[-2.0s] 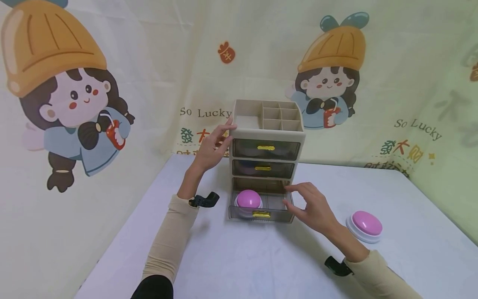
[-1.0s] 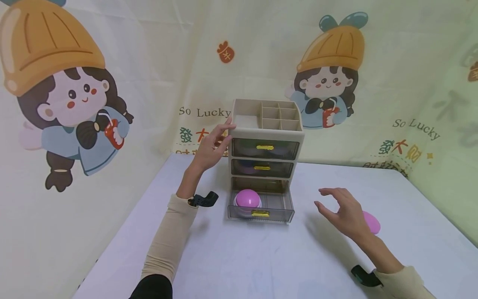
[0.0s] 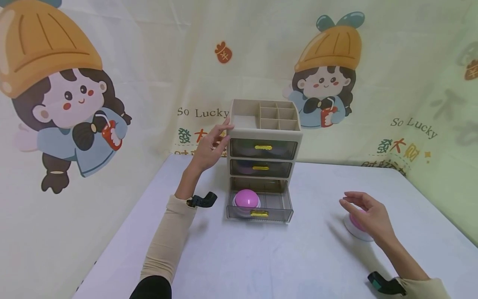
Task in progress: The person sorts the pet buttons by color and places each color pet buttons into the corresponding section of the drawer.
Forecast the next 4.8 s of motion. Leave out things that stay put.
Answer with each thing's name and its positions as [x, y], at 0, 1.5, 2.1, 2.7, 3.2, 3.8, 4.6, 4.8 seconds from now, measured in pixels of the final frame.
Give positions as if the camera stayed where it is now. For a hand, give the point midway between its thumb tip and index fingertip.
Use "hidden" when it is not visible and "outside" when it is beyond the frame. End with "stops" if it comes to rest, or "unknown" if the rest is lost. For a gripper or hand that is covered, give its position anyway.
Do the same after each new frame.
pink pet button with white base: [359, 225] [359, 225] [361, 223] [360, 214] [349, 213] [335, 214] [321, 212] [320, 207]
right hand: [346, 200] [355, 210] [351, 218] [352, 207] [340, 212] [324, 215] [311, 215] [311, 209]

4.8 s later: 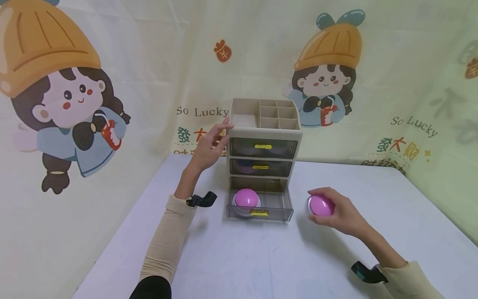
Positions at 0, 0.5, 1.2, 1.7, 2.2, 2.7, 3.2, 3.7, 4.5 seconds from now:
pink pet button with white base: [320, 206] [316, 196] [300, 194] [284, 191] [276, 191] [274, 193] [271, 198] stops
right hand: [311, 209] [308, 191] [290, 191] [274, 192] [267, 191] [264, 193] [263, 191] [265, 192] [260, 218]

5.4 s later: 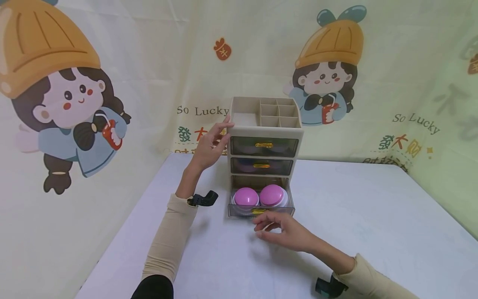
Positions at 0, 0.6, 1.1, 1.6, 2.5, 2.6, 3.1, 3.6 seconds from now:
pink pet button with white base: [273, 197] [273, 197] [273, 197] [273, 193] [272, 185] [272, 183] hidden hidden
translucent drawer with yellow handle: [261, 206] [261, 206] [261, 206] [261, 201] [260, 190] [260, 189] [260, 182] [259, 182]
right hand: [255, 233] [256, 228] [260, 218] [260, 213] [259, 198] [260, 195] [260, 187] [261, 186]

